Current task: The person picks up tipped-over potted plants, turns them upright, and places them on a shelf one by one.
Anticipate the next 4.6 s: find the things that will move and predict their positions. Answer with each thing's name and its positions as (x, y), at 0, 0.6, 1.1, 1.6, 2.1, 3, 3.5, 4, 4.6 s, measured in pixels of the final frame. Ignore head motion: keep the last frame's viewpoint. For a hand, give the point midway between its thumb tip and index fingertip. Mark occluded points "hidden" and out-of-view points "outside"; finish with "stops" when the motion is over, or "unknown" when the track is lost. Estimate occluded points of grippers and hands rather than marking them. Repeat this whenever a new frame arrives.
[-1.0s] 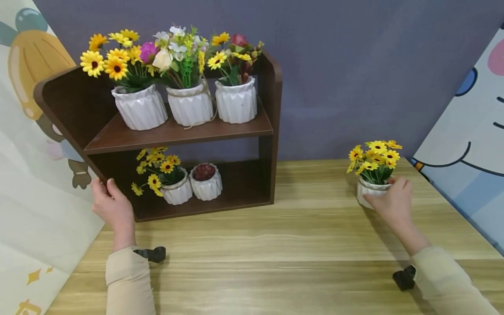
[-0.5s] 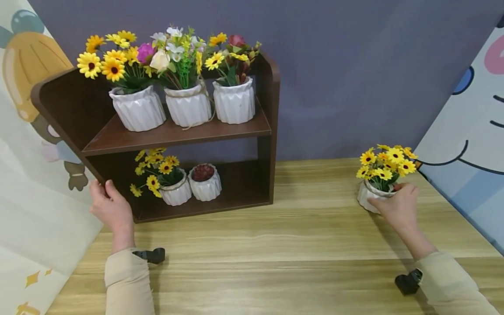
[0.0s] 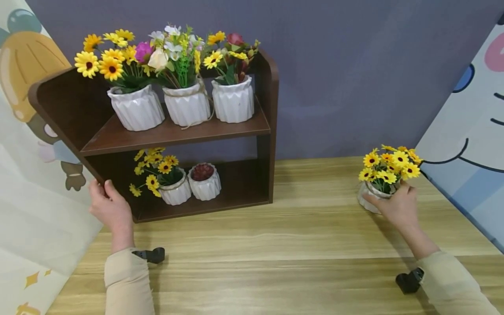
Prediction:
white pot of yellow flowers: (381, 182) (381, 182) (379, 185) (356, 189) (325, 194) (277, 203) (253, 205) (239, 193) (234, 179)
right hand: (389, 187) (389, 184) (384, 186) (362, 191) (329, 197) (279, 205) (256, 207) (241, 196) (237, 179)

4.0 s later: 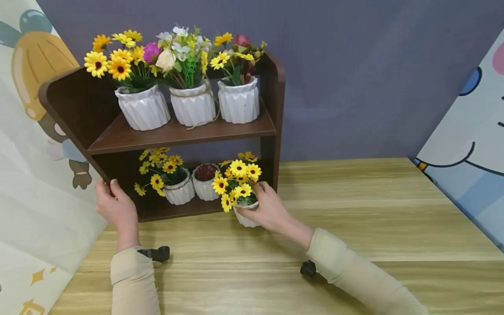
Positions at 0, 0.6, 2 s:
white pot of yellow flowers: (243, 193) (238, 179) (239, 170)
right hand: (245, 197) (241, 180) (242, 168)

